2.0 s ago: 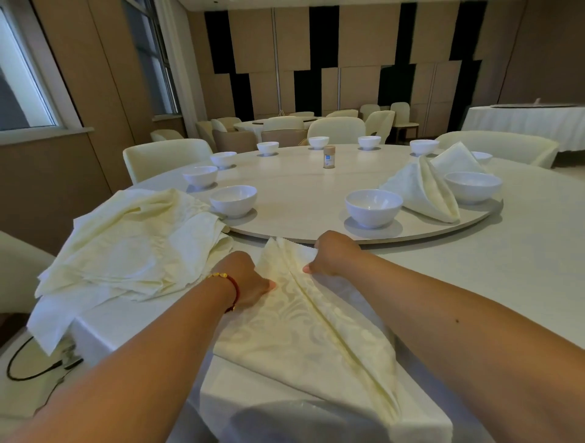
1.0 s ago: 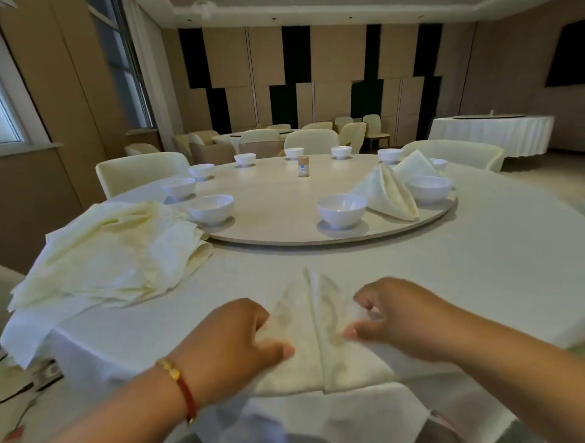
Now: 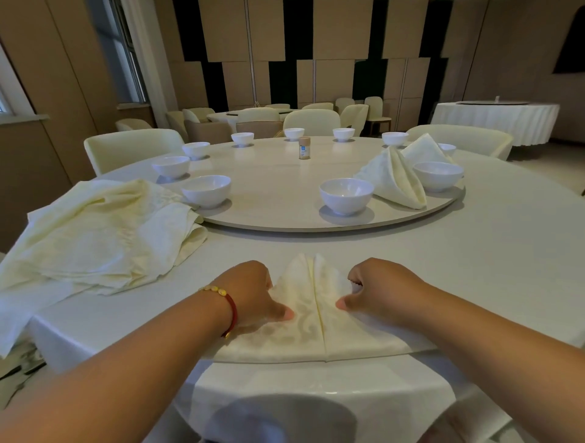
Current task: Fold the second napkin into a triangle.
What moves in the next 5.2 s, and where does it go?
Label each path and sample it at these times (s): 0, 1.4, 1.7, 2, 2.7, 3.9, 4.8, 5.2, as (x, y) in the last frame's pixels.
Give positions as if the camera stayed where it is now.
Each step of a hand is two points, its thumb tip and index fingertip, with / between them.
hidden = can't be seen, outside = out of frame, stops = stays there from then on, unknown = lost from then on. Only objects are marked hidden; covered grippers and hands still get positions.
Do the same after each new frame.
cream patterned cloth napkin: (315, 320) (334, 325) (322, 316) (326, 319) (317, 310) (308, 326) (308, 326) (311, 329)
left hand: (296, 310)/(271, 302) (319, 313)/(324, 289) (320, 273)/(312, 284) (331, 298)/(315, 270) (335, 318)/(317, 276) (285, 273)/(282, 251) (289, 337)/(312, 329) (295, 349)/(305, 330)
right hand: (334, 299)/(363, 293) (284, 268)/(300, 274) (309, 254)/(328, 265) (351, 256)/(360, 275) (330, 264)/(320, 251) (316, 310)/(305, 272) (320, 319)/(296, 285) (322, 314)/(297, 287)

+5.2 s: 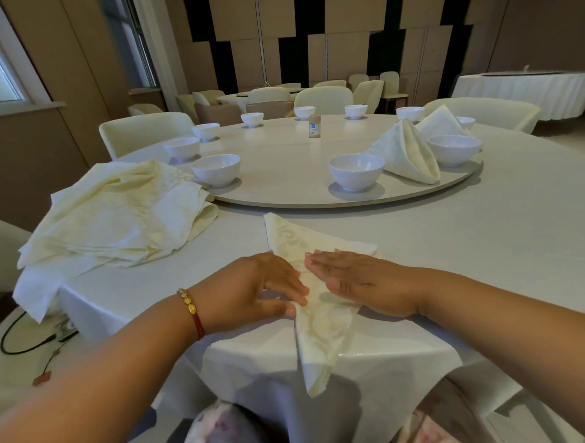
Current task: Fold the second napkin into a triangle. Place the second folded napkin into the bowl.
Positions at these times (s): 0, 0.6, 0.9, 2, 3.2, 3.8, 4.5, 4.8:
cream patterned cloth napkin: (318, 297) (305, 249) (303, 248) (303, 248) (297, 239) stops
left hand: (302, 313)/(312, 298) (282, 236)/(279, 257) (266, 228)/(267, 243) (273, 226)/(264, 236) (299, 246)/(296, 224) (291, 248)/(284, 223) (294, 261)/(285, 231) (291, 262)/(284, 229)
right hand: (329, 282)/(305, 259) (325, 258)/(330, 253) (322, 235)/(340, 246) (324, 230)/(338, 244) (312, 251)/(301, 235) (307, 264)/(303, 239) (294, 254)/(293, 228) (336, 254)/(334, 224)

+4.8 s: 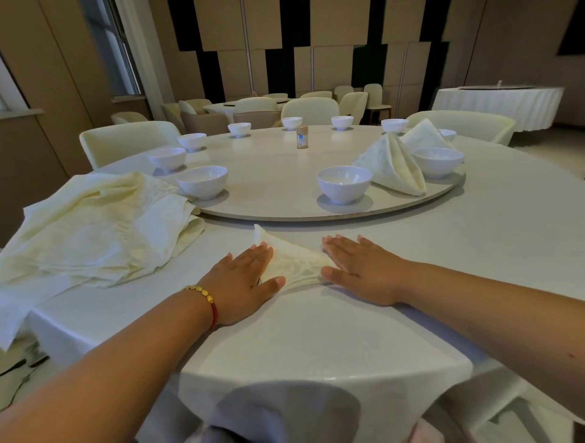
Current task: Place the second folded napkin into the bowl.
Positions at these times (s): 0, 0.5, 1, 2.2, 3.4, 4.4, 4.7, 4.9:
cream patterned cloth napkin: (294, 263) (288, 262) (282, 250) (294, 169) (331, 159) (378, 156) stops
left hand: (280, 278)/(273, 244) (274, 279)/(275, 272) (278, 249)/(278, 256) (279, 204)/(271, 231) (326, 170)/(336, 190) (304, 213)/(300, 225) (314, 205)/(332, 220) (276, 208)/(283, 219)
right hand: (326, 270)/(323, 238) (294, 313)/(289, 261) (286, 265)/(290, 250) (304, 154)/(308, 166) (338, 170)/(340, 182) (326, 178)/(315, 196) (318, 191)/(309, 212) (300, 204)/(301, 224)

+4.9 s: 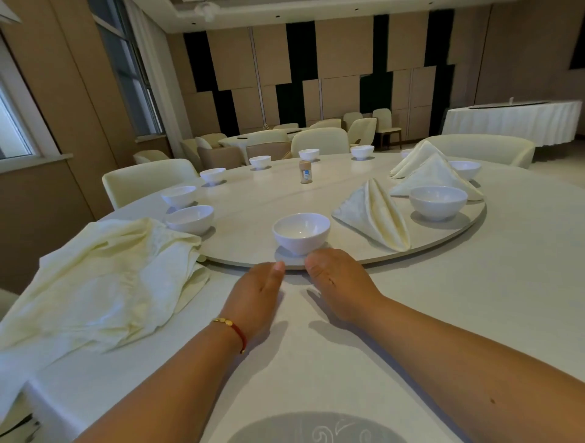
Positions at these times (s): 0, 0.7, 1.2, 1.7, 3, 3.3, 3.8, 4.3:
cream patterned cloth napkin: (110, 274) (108, 278) (104, 277) (171, 305) (284, 368) (281, 366) (266, 299) (262, 346)
left hand: (281, 262)/(290, 270) (146, 307)/(135, 308) (136, 298)/(130, 311) (289, 324)/(275, 339) (232, 291)/(243, 298) (219, 269)/(224, 274) (225, 182)/(226, 179) (245, 315)/(248, 301)
right hand: (307, 257)/(309, 277) (280, 285)/(290, 258) (286, 287)/(297, 258) (315, 220)/(315, 236) (309, 335)/(321, 323) (308, 290)/(325, 293) (289, 190)/(289, 171) (270, 275)/(271, 257)

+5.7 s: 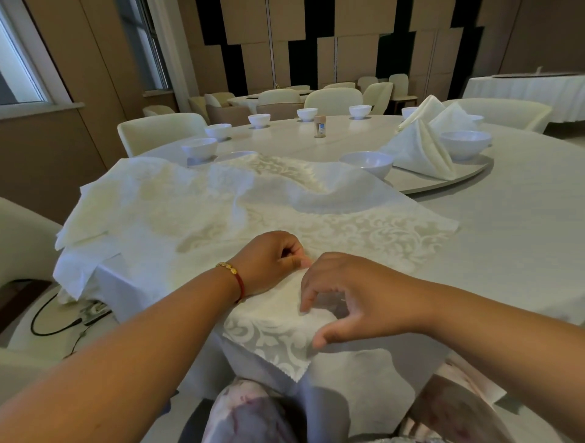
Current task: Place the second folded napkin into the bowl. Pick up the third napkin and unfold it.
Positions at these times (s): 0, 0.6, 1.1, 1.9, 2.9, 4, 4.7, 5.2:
cream patterned cloth napkin: (297, 233) (301, 231) (289, 216) (338, 303) (303, 271) (328, 248) stops
left hand: (305, 258)/(298, 263) (305, 251)/(296, 262) (250, 270)/(242, 279) (297, 244)/(275, 264) (268, 212)/(256, 219) (296, 199)/(290, 199) (322, 275)/(303, 238) (283, 289)/(269, 244)
right hand: (305, 343)/(299, 309) (290, 320)/(306, 312) (289, 247)/(310, 265) (372, 238)/(417, 254) (325, 214)/(335, 214) (303, 240)/(313, 227) (306, 241)/(313, 219) (392, 244)/(398, 221)

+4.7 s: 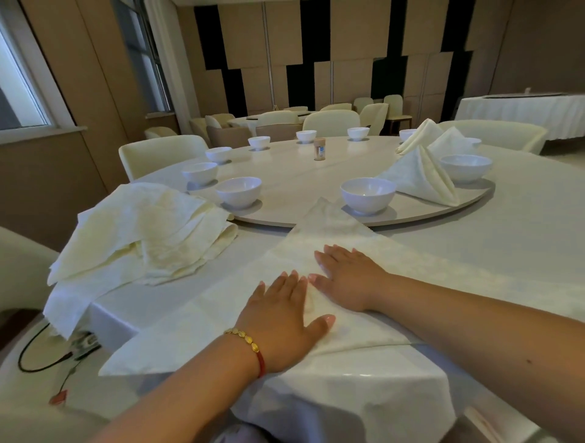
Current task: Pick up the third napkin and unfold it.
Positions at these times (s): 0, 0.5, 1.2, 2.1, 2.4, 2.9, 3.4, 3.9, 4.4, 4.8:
cream patterned cloth napkin: (324, 292) (324, 292) (324, 292) (284, 323) (293, 325) (308, 336) (330, 305) (332, 305) (333, 304) (338, 300)
left hand: (328, 314)/(306, 271) (288, 336)/(271, 278) (250, 319)/(246, 286) (92, 314)/(123, 302) (161, 254)/(178, 237) (250, 238)/(234, 249) (279, 249)/(255, 256) (281, 251)/(263, 247) (276, 250)/(285, 250) (288, 258)/(284, 244)
right hand: (310, 273)/(315, 248) (399, 276)/(403, 251) (273, 331)/(278, 286) (233, 373)/(249, 314) (249, 335)/(262, 346) (267, 283)/(284, 295) (289, 285)/(287, 269) (292, 283)/(285, 279) (275, 326)/(254, 310) (312, 388)/(270, 366)

